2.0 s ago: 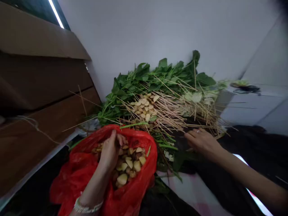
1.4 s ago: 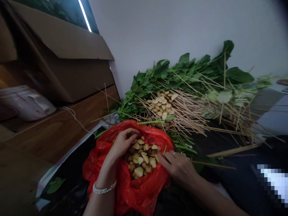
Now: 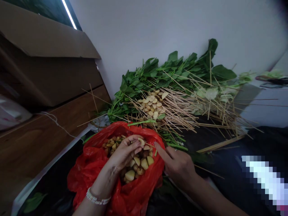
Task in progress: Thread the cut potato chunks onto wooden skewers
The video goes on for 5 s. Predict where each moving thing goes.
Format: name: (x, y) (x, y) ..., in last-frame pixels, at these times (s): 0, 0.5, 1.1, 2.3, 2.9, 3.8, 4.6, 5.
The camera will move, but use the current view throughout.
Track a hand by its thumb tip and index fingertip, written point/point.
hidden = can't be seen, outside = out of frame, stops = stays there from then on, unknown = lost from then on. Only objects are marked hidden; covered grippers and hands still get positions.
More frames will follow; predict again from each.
wooden skewer: (184, 160) (187, 161) (188, 162) (177, 160) (178, 162) (158, 156) (150, 155) (149, 156)
wedge-shaped potato chunk: (141, 142) (142, 142) (142, 143) (139, 138) (141, 139) (143, 142) (134, 141) (134, 141)
left hand: (141, 142)/(141, 139) (142, 143)/(143, 138) (144, 142)/(144, 140) (141, 137)/(139, 138) (143, 139)/(141, 140) (143, 140)/(142, 146) (134, 135)/(133, 148) (136, 136)/(135, 148)
right hand: (164, 154)/(155, 144) (164, 154)/(156, 144) (163, 155)/(155, 145) (161, 156)/(157, 147) (159, 158)/(156, 150) (157, 156)/(157, 167) (159, 163)/(151, 156) (154, 162)/(147, 164)

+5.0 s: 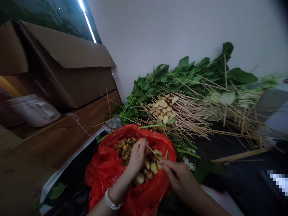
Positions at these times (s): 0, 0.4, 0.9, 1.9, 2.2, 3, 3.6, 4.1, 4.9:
wedge-shaped potato chunk: (145, 143) (145, 143) (144, 143) (145, 143) (145, 144) (145, 143) (145, 144) (147, 146) (157, 151)
left hand: (147, 138)/(145, 150) (147, 138)/(146, 151) (147, 139)/(146, 151) (149, 140)/(147, 152) (148, 141)/(148, 152) (150, 141)/(148, 153) (149, 142)/(149, 155) (152, 144)/(150, 156) (157, 149)/(158, 159)
right hand: (164, 165)/(157, 168) (161, 163)/(154, 172) (165, 167)/(158, 167) (167, 165)/(159, 163) (160, 162)/(154, 172) (165, 164)/(158, 163) (165, 165)/(157, 164) (166, 165)/(158, 160) (164, 159)/(163, 169)

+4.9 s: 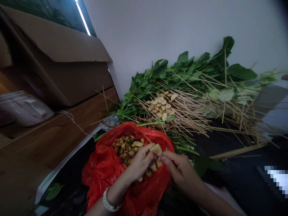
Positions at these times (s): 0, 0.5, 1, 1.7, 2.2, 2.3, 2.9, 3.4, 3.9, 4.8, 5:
wooden skewer: (162, 155) (168, 150) (167, 151) (166, 153) (162, 155) (162, 156) (160, 158) (161, 159) (161, 158) (160, 155) (160, 156)
wedge-shaped potato chunk: (156, 149) (163, 145) (162, 145) (161, 147) (157, 151) (157, 151) (156, 153) (157, 155) (156, 153) (154, 149) (153, 150)
left hand: (156, 148)/(157, 158) (134, 139)/(135, 138) (142, 141)/(141, 140) (141, 136)/(143, 132) (141, 137)/(141, 132) (142, 138)/(140, 134) (142, 138)/(142, 136) (144, 139)/(144, 138) (147, 140)/(147, 139) (145, 138)/(146, 142) (148, 140)/(149, 144)
right hand: (163, 157)/(163, 168) (169, 153)/(166, 160) (168, 153)/(165, 160) (167, 154)/(166, 164) (164, 159)/(162, 169) (164, 159)/(162, 169) (163, 161)/(161, 171) (163, 161)/(163, 173) (162, 159)/(158, 168) (168, 161)/(160, 155) (163, 161)/(159, 168)

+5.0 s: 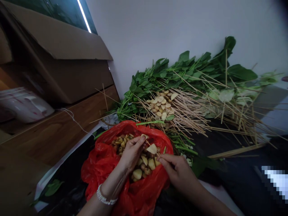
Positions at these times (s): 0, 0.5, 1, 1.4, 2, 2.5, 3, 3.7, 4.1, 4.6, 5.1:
wooden skewer: (158, 155) (158, 152) (166, 145) (165, 147) (165, 146) (162, 150) (157, 155) (158, 157) (157, 155) stops
wedge-shaped potato chunk: (152, 149) (152, 146) (162, 138) (160, 140) (160, 141) (157, 143) (151, 150) (152, 151) (152, 149) (149, 149) (149, 147)
half-round potato chunk: (144, 137) (149, 140) (160, 132) (157, 134) (157, 135) (154, 138) (148, 146) (149, 147) (148, 145) stops
small potato chunk: hidden hidden hidden hidden hidden (134, 137) (138, 134) (140, 136) (142, 136) stops
left hand: (147, 139)/(148, 143) (146, 138)/(151, 138) (133, 137)/(137, 135) (134, 142)/(137, 138) (133, 140)/(136, 138) (135, 133)/(135, 131) (138, 136)/(138, 132) (141, 138)/(140, 135) (142, 137)/(142, 134) (142, 136)/(144, 136) (144, 137)/(146, 137)
right hand: (162, 159)/(157, 166) (162, 157)/(157, 163) (170, 150)/(164, 149) (169, 153)/(161, 152) (168, 153)/(161, 153) (166, 155)/(161, 161) (162, 161)/(156, 164) (162, 161)/(158, 168) (162, 160)/(157, 167) (161, 162)/(156, 167) (160, 161)/(157, 170)

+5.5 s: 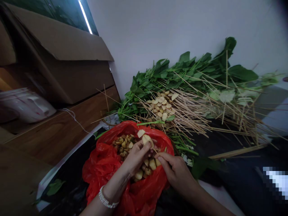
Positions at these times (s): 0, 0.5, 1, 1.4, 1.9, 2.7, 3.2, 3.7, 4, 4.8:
wooden skewer: (156, 152) (155, 152) (155, 155) (155, 154) (157, 155) (155, 160) (156, 157) (168, 146) (169, 146) (166, 148)
wedge-shaped potato chunk: (150, 144) (150, 144) (150, 148) (150, 147) (151, 149) (150, 153) (149, 150) (163, 140) (163, 139) (160, 142)
half-round potato chunk: (146, 139) (144, 133) (144, 139) (144, 140) (146, 142) (146, 147) (147, 145) (160, 134) (160, 133) (157, 137)
small potato chunk: (141, 133) (140, 127) (137, 134) (138, 133) (140, 132) (138, 136) (143, 138) (155, 128) (156, 127) (153, 131)
left hand: (151, 141)/(155, 141) (153, 141)/(156, 148) (144, 136)/(147, 136) (146, 138)/(149, 140) (150, 140)/(153, 141) (138, 135)/(141, 133) (145, 138)/(147, 137) (141, 141)/(143, 140) (141, 147)/(147, 145) (141, 140)/(139, 131)
right hand: (159, 157)/(156, 167) (157, 155)/(155, 166) (159, 161)/(155, 166) (157, 160)/(157, 169) (158, 159)/(158, 169) (157, 160)/(157, 174) (157, 159)/(158, 172) (169, 148)/(169, 160) (169, 148)/(169, 159) (166, 151)/(166, 162)

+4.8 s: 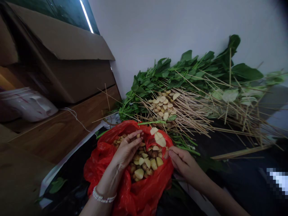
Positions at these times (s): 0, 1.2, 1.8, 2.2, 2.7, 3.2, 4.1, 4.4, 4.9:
wooden skewer: (167, 148) (159, 161) (160, 160) (159, 159) (159, 158) (165, 156) (184, 108) hidden hidden
wedge-shaped potato chunk: (161, 142) (153, 154) (153, 154) (153, 153) (152, 153) (155, 149) (175, 101) (176, 100) hidden
half-round potato chunk: (158, 136) (149, 149) (149, 148) (149, 148) (149, 148) (150, 145) (173, 98) (174, 97) hidden
small potato chunk: (154, 131) (144, 144) (144, 143) (144, 142) (145, 143) (145, 141) (172, 95) (172, 95) hidden
small potato slice: (138, 136) (136, 134) (137, 135) (138, 135) (139, 136) (139, 136) (169, 92) (170, 92) hidden
left hand: (142, 139)/(140, 131) (137, 133)/(138, 131) (139, 134)/(140, 132) stops
right hand: (168, 151)/(167, 162) (162, 162)/(162, 173) (162, 162)/(160, 173) (160, 162)/(161, 172) (160, 163)/(161, 173) (172, 161)/(170, 168) (184, 110)/(183, 111) (200, 121)/(195, 120) (231, 151)/(226, 154)

